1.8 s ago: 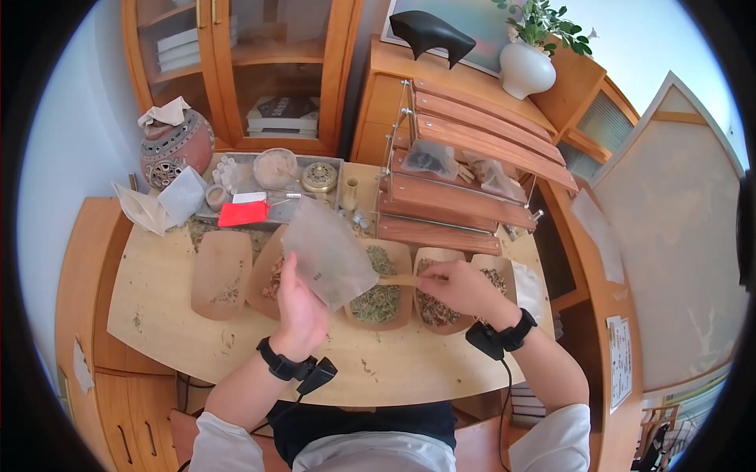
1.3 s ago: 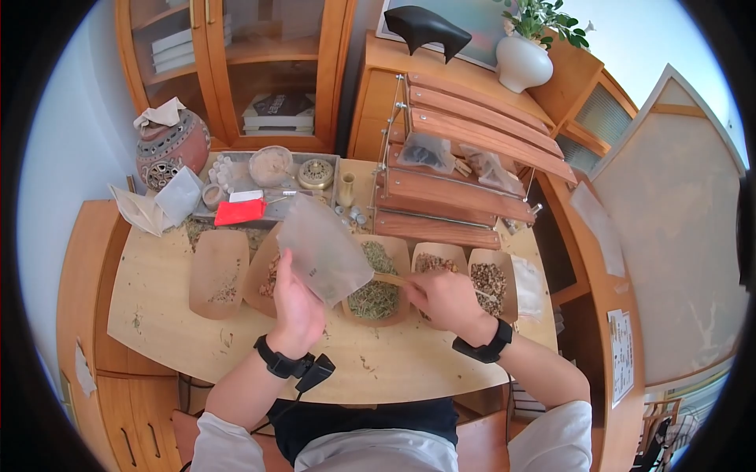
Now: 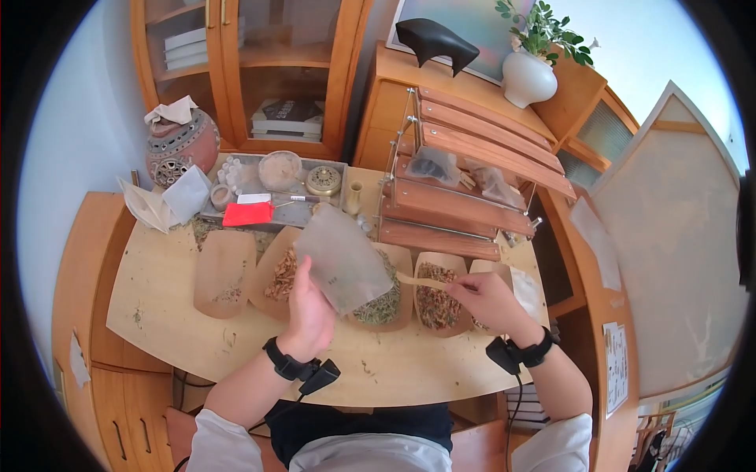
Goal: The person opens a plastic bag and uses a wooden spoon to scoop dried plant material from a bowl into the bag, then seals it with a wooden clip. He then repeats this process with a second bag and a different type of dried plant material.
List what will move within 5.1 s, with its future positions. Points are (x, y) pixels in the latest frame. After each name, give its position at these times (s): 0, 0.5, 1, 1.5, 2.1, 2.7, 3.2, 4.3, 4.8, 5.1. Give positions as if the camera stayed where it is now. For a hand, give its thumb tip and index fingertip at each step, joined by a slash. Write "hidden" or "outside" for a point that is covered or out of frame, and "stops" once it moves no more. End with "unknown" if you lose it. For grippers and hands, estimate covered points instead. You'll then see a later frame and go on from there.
wooden tongs: (428, 283) (407, 295) (409, 292) (420, 251) (413, 266) (414, 269) (398, 291) (408, 262) (433, 273) (422, 304)
right hand: (451, 287)/(453, 289) (416, 299)/(419, 302) (420, 297)/(418, 296) (451, 270)/(440, 273) (435, 273)/(433, 271) (433, 272)/(435, 270) (412, 299)/(414, 294) (438, 275)/(435, 270) (463, 287)/(463, 286) (441, 303)/(444, 310)

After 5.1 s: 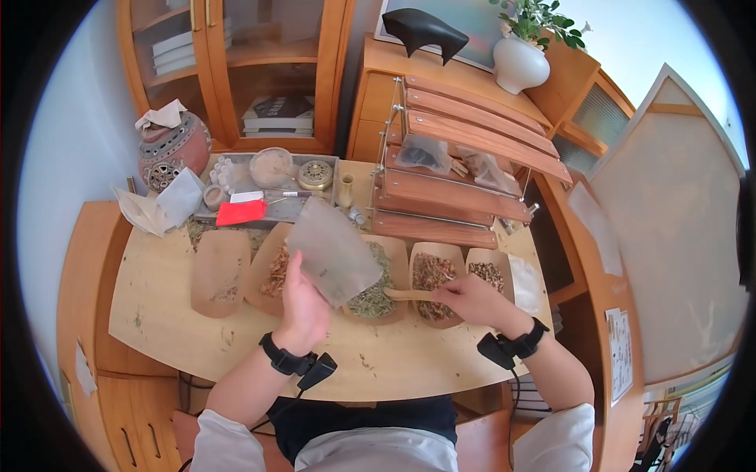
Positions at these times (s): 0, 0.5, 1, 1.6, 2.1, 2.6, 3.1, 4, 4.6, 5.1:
translucent sachet bag: (336, 255) (331, 252) (331, 251) (346, 257) (313, 242) (314, 243) (315, 244) (318, 247) stops
wooden tongs: (417, 295) (396, 286) (407, 273) (400, 256) (395, 286) (382, 278) (414, 271) (380, 286) (403, 267) (408, 258)
right hand: (436, 293)/(441, 301) (404, 288)/(407, 293) (430, 281)/(427, 281) (426, 269)/(425, 266) (424, 297)/(424, 288) (404, 292)/(406, 290) (434, 275)/(433, 274) (402, 298)/(403, 289) (419, 275)/(420, 272) (423, 266)/(424, 266)

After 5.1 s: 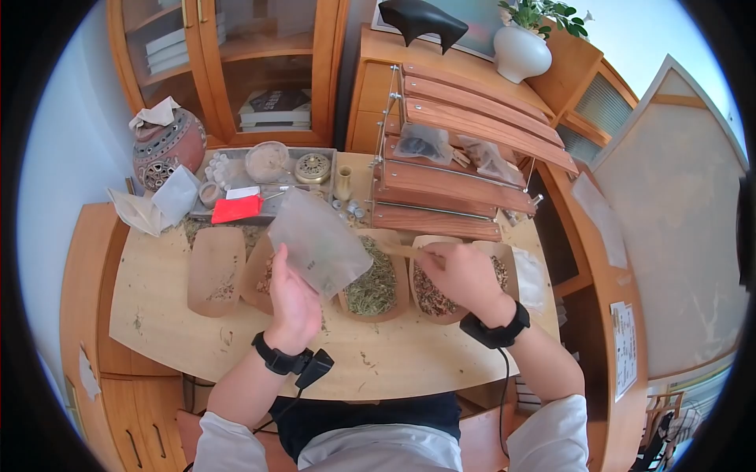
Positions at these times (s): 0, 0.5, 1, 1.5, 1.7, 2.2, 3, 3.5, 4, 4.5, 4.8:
translucent sachet bag: (319, 242) (322, 243) (325, 243) (332, 249) (341, 251) (344, 255) (329, 246) (330, 245) (344, 251) (345, 254) (335, 250)
wooden tongs: (409, 253) (401, 272) (394, 278) (420, 255) (413, 241) (401, 252) (396, 282) (406, 269) (403, 246) (399, 260) (422, 252)
right hand: (424, 261)/(425, 261) (417, 274)/(416, 270) (409, 286)/(411, 279) (445, 269)/(444, 264) (445, 260)/(441, 255) (439, 268)/(433, 265) (409, 285)/(412, 285) (424, 277)/(424, 276) (436, 263)/(432, 259) (430, 280)/(435, 263) (452, 271)/(452, 266)

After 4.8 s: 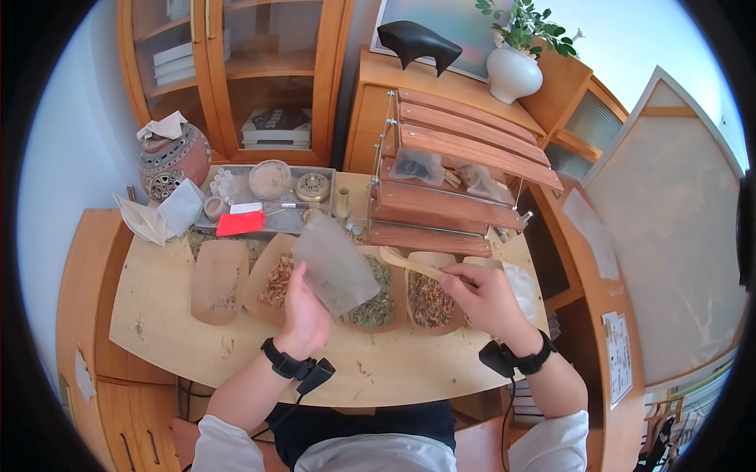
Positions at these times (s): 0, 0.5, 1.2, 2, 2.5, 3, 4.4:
wooden tongs: (415, 265) (398, 279) (391, 289) (406, 277) (394, 263) (416, 271) (406, 271)
right hand: (443, 283)/(443, 278) (413, 277)/(414, 276) (406, 291)/(407, 293) (427, 288)/(428, 282) (425, 277)/(422, 272) (446, 284)/(446, 283) (425, 281)/(425, 279)

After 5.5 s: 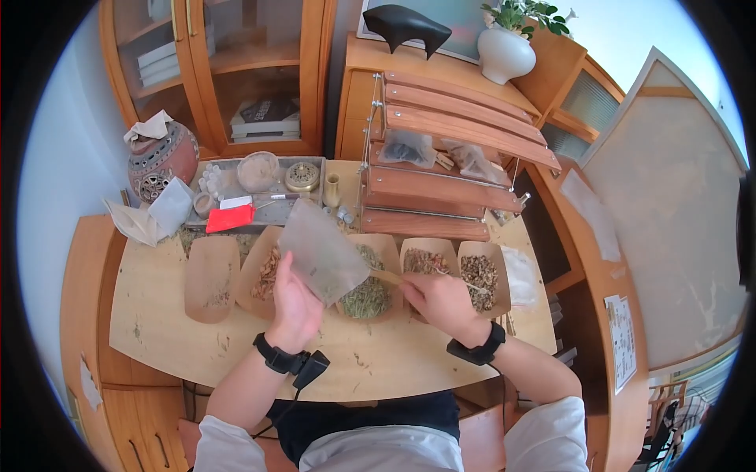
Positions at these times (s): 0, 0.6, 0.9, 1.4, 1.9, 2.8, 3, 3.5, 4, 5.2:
translucent sachet bag: (321, 253) (332, 256) (330, 259) (326, 254) (353, 297) (341, 344) (291, 350) (272, 341) (288, 316) (292, 317)
wooden tongs: (392, 278) (388, 255) (395, 255) (399, 287) (399, 288) (399, 289) (399, 289) (399, 289) (375, 270) (408, 294)
left hand: (288, 250)/(310, 236) (298, 251)/(322, 239) (299, 253)/(326, 242) (293, 244)/(326, 234) (323, 311)/(357, 288) (329, 368)/(328, 340) (281, 364)/(289, 348) (258, 352)/(272, 340) (267, 331)/(286, 307) (276, 329)/(292, 306)
right hand: (406, 289)/(407, 281) (417, 276)/(416, 268) (428, 279)/(428, 268) (409, 312)/(415, 290) (425, 340)/(425, 319) (412, 375)/(407, 362) (396, 377)/(388, 366) (365, 366)/(366, 362) (381, 302)/(378, 293) (430, 309)/(439, 307)

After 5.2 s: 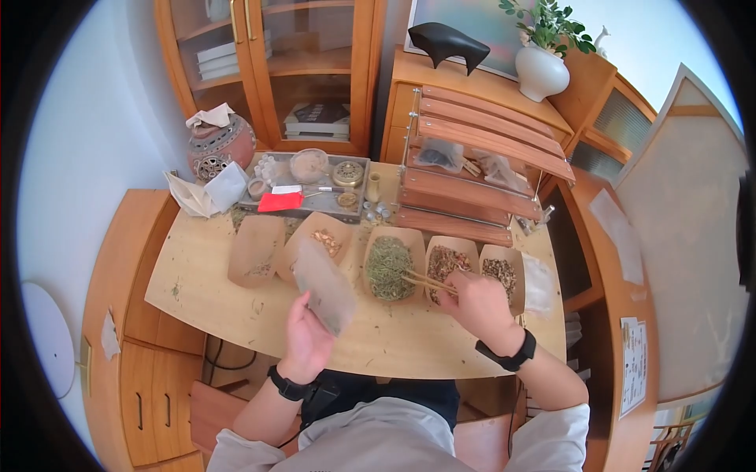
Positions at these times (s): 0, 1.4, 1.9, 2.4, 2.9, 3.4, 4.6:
translucent sachet bag: (324, 286) (336, 285) (350, 267) (370, 252) (344, 250) (336, 254) (344, 260)
wooden tongs: (429, 283) (413, 270) (422, 257) (419, 248) (421, 259) stops
left hand: (308, 292)/(325, 277) (318, 291)/(337, 278) (325, 268)/(347, 257) (342, 249)/(363, 240) (319, 250)/(340, 237) (312, 253)/(334, 242) (319, 257)/(340, 247)
right hand: (444, 294)/(453, 293) (426, 283)/(431, 285) (441, 268)/(441, 268) (446, 267)/(446, 265) (444, 273)/(445, 267) (436, 262)/(438, 265) (433, 270)/(435, 271)

